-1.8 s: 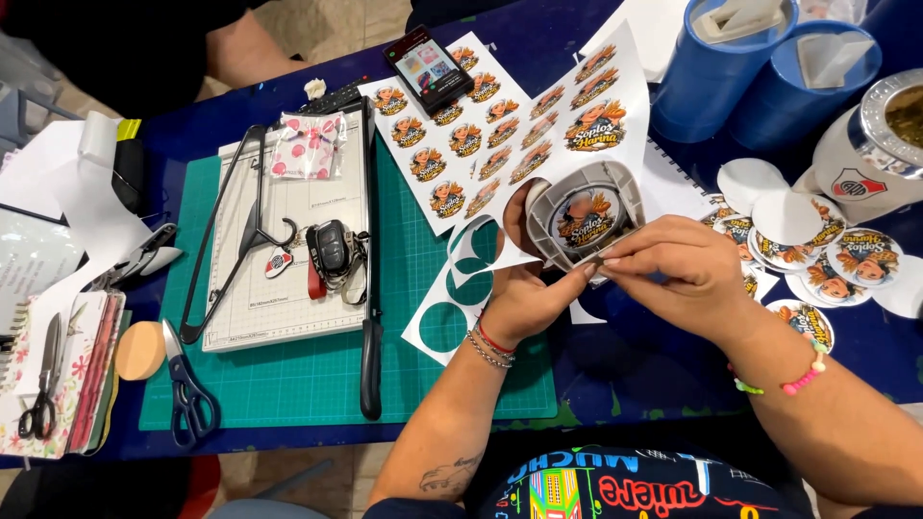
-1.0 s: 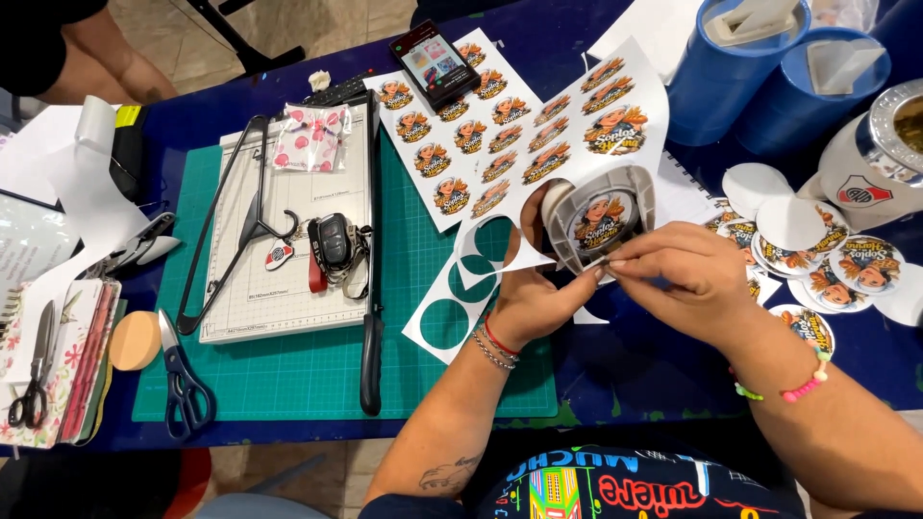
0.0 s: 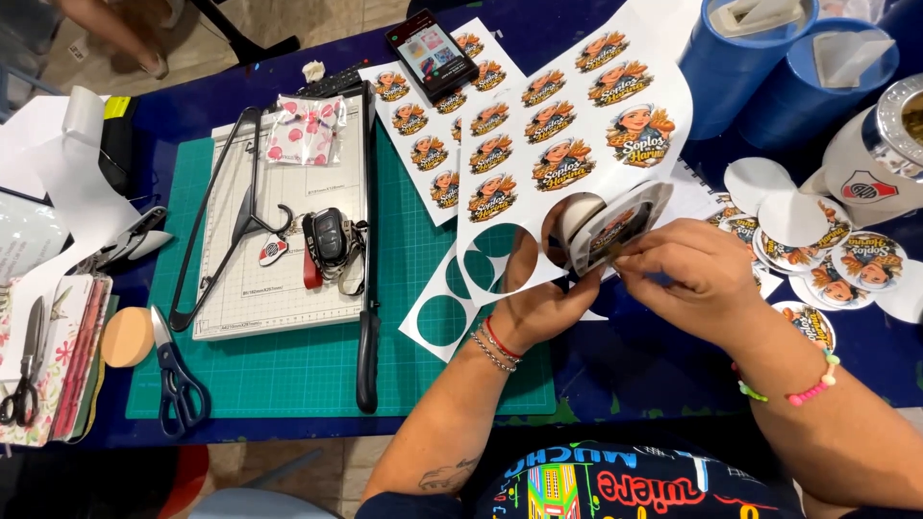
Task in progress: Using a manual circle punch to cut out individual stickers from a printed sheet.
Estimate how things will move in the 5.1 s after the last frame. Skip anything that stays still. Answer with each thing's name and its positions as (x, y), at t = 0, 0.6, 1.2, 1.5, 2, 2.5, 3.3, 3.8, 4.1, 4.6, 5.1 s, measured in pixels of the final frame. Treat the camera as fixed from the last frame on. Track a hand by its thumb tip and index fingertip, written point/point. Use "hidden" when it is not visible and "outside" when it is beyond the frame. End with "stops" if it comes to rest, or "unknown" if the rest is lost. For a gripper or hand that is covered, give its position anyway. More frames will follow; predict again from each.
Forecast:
white and gray circle punch: (611, 229) (597, 212) (595, 206) (593, 208) (599, 218) (593, 214) (599, 218) (579, 203) (575, 199) (586, 204) (609, 198)
printed sticker sheet with punched holes: (570, 141) (564, 140) (554, 140) (550, 139) (553, 144) (541, 148) (548, 154) (543, 134) (530, 137) (557, 120) (624, 81)
round printed sticker: (620, 231) (603, 212) (602, 208) (606, 206) (617, 212) (607, 213) (617, 219) (760, 177) (752, 224) stops
left hand: (592, 256)/(577, 209) (605, 264)/(548, 177) (606, 263)/(549, 178) (603, 264)/(548, 178) (603, 266)/(552, 182) (598, 258)/(536, 189) (602, 262)/(548, 194) (599, 257)/(517, 179) (591, 253)/(519, 172) (595, 261)/(528, 170) (582, 297)/(563, 295)
right hand: (617, 266)/(625, 268) (607, 253)/(613, 266) (610, 255)/(617, 267) (624, 248)/(633, 262) (646, 222)/(660, 231) (634, 225)/(650, 231) (636, 227)/(656, 223) (779, 193)/(781, 207) (724, 286)/(728, 288) (628, 225)/(615, 207) (621, 181)/(646, 156)

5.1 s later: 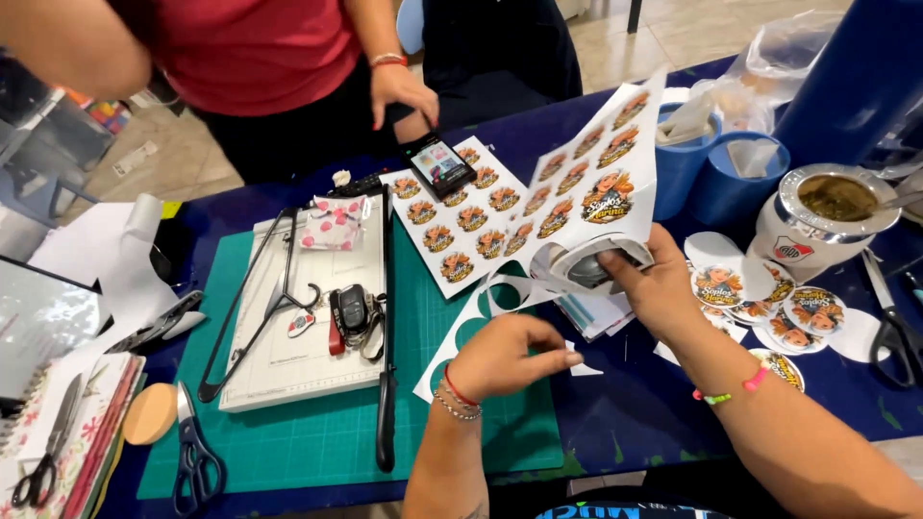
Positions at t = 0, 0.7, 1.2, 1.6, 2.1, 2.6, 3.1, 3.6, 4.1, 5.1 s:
white and gray circle punch: (588, 267) (580, 289) (579, 289) (603, 275) (613, 285) (614, 279) (611, 306) (583, 299) (622, 297) (627, 269)
printed sticker sheet with punched holes: (588, 180) (543, 203) (543, 219) (555, 218) (559, 219) (568, 236) (512, 225) (478, 238) (506, 281) (474, 267)
left hand: (574, 345)/(558, 348) (561, 298)/(529, 325) (561, 296)/(530, 325) (584, 293)/(551, 317) (587, 301)/(558, 321) (589, 292)/(564, 313) (561, 318)/(542, 355) (560, 320)/(553, 357) (597, 343)/(549, 364) (586, 306)/(556, 338)
right hand: (596, 253)/(613, 234) (576, 287)/(594, 256) (574, 286)/(596, 255) (585, 284)/(603, 255) (580, 289)/(601, 256) (576, 281)/(595, 269) (577, 301)/(596, 239) (572, 306)/(602, 235) (569, 299)/(596, 260) (569, 295)/(608, 256)

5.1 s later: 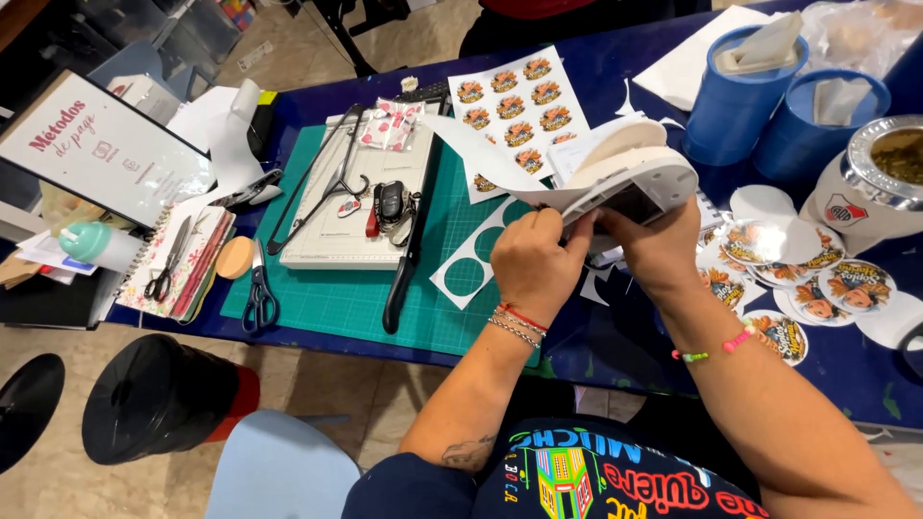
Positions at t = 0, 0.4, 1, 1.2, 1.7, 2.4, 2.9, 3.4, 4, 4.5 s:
white and gray circle punch: (629, 177) (639, 176) (627, 195) (601, 197) (655, 165) (603, 186) (598, 197) stops
printed sticker sheet with punched holes: (498, 166) (509, 166) (570, 163) (564, 160) (459, 169) (367, 198) (454, 273) (547, 278) (551, 292) (538, 269)
large black-handled scissors: (913, 346) (913, 346) (913, 346) (913, 346) (913, 346) (913, 346) (913, 346) (913, 346) outside (909, 415)
left hand: (593, 218)/(557, 242) (598, 218)/(563, 238) (572, 175)/(575, 121) (548, 196)/(552, 165) (444, 174)/(434, 155) (341, 215)/(332, 204) (454, 240)/(444, 210) (449, 300)/(455, 269) (474, 304)/(476, 281) (465, 298)/(461, 272)
right hand: (586, 211)/(637, 180) (597, 207)/(643, 179) (598, 186)/(621, 161) (679, 161)/(619, 161) (715, 158)/(696, 143) (603, 219)/(610, 190) (574, 326)/(565, 267) (678, 316)/(671, 304) outside (882, 442)/(910, 379)

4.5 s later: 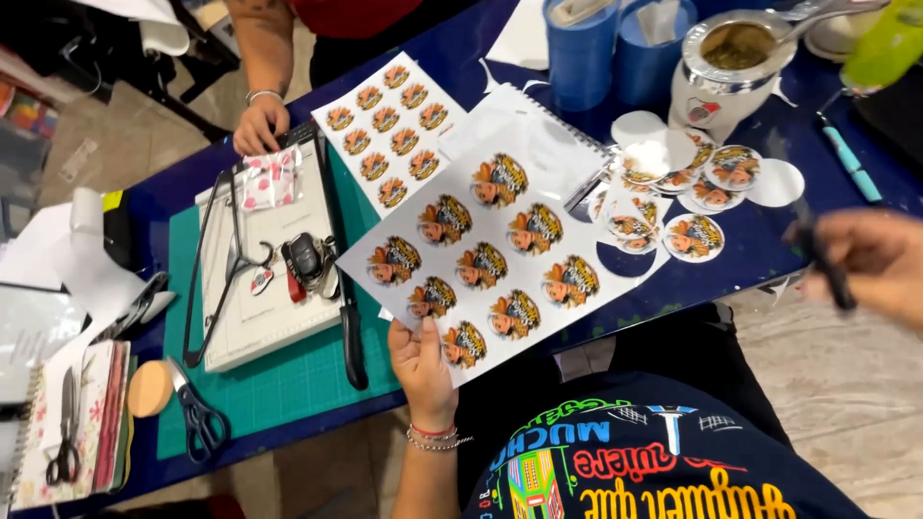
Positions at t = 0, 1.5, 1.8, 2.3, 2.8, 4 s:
printed sticker sheet with punched holes: (482, 265) (516, 271) (522, 276) (540, 287) (550, 295) (568, 323)
large black-handled scissors: (818, 257) (673, 331) (671, 329) (672, 334) (678, 329) (686, 292)
left hand: (426, 323)/(411, 300) (454, 327)/(432, 300) (460, 327)/(441, 299) (473, 329)/(459, 302) (483, 332)/(470, 303) (492, 344)/(488, 321)
right hand: (809, 287)/(805, 227) (655, 354)/(651, 336) (651, 351)/(642, 327) (652, 358)/(655, 338) (653, 352)/(668, 281) (667, 327)/(670, 305)

